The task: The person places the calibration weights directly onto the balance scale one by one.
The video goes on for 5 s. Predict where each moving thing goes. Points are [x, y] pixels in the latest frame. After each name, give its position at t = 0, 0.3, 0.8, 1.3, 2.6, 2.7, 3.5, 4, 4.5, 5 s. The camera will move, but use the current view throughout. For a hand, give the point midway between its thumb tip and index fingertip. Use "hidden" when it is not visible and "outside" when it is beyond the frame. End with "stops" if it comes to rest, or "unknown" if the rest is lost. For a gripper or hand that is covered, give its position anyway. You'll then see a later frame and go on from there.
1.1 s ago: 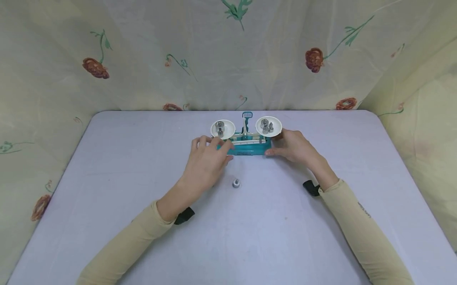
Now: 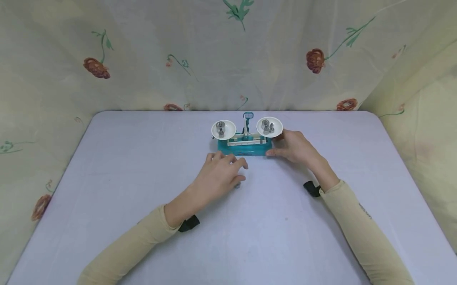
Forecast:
left hand: [250, 172] [251, 179] [249, 183] [244, 181] [242, 176] [241, 175] [234, 161] [235, 150] [235, 141] [235, 135]

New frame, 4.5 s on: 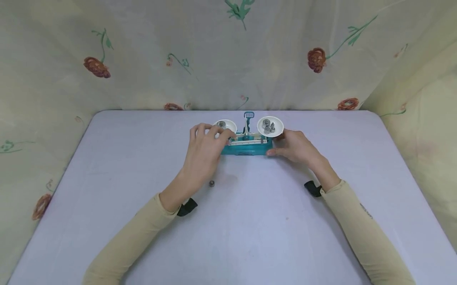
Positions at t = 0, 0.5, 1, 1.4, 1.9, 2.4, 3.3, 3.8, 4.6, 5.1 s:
left hand: [235, 141] [236, 135] [238, 132] [239, 130] [237, 130] [237, 130] [238, 130] [237, 132] [240, 148] [239, 159]

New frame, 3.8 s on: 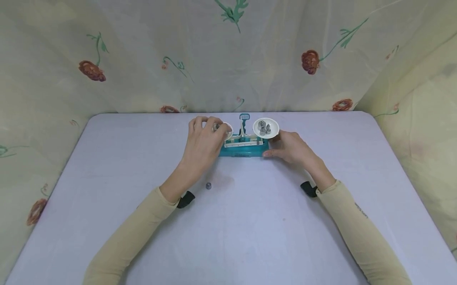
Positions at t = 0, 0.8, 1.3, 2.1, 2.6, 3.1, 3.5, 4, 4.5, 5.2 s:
left hand: [233, 133] [236, 150] [236, 160] [231, 171] [223, 179] [217, 175] [218, 172] [218, 172] [221, 166] [230, 142]

